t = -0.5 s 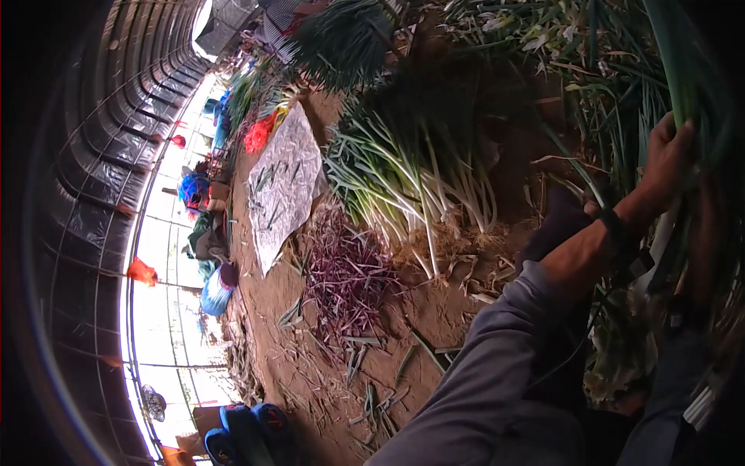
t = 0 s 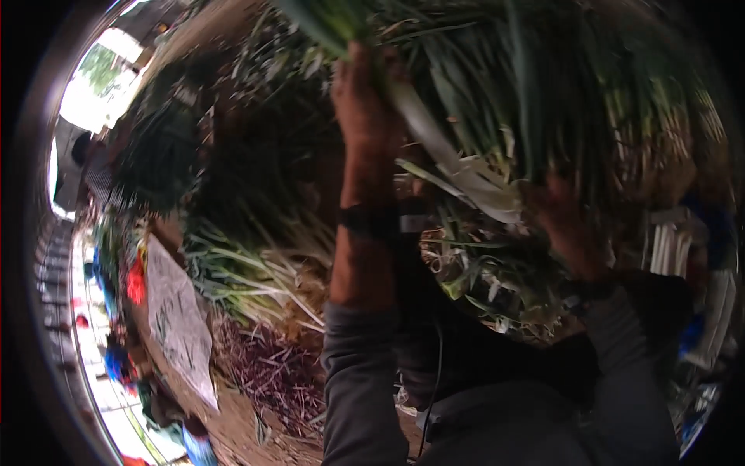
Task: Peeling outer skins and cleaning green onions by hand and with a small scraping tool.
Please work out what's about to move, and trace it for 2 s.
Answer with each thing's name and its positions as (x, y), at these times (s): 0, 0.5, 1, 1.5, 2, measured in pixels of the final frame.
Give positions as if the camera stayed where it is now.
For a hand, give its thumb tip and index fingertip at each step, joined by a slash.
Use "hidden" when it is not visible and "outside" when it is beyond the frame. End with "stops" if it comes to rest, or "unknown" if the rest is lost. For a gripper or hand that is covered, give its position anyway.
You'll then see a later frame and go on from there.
large green onion: (384, 82) (438, 66) (454, 55) (430, 72) (442, 72)
left hand: (351, 45)/(368, 44) (427, 29)/(432, 21) (422, 6)/(464, 7) (419, 18)/(458, 23) (420, 8)/(444, 13)
right hand: (525, 188)/(523, 185) (553, 255)/(560, 243) (497, 206)/(491, 179) (543, 236)/(543, 233) (542, 216)/(547, 192)

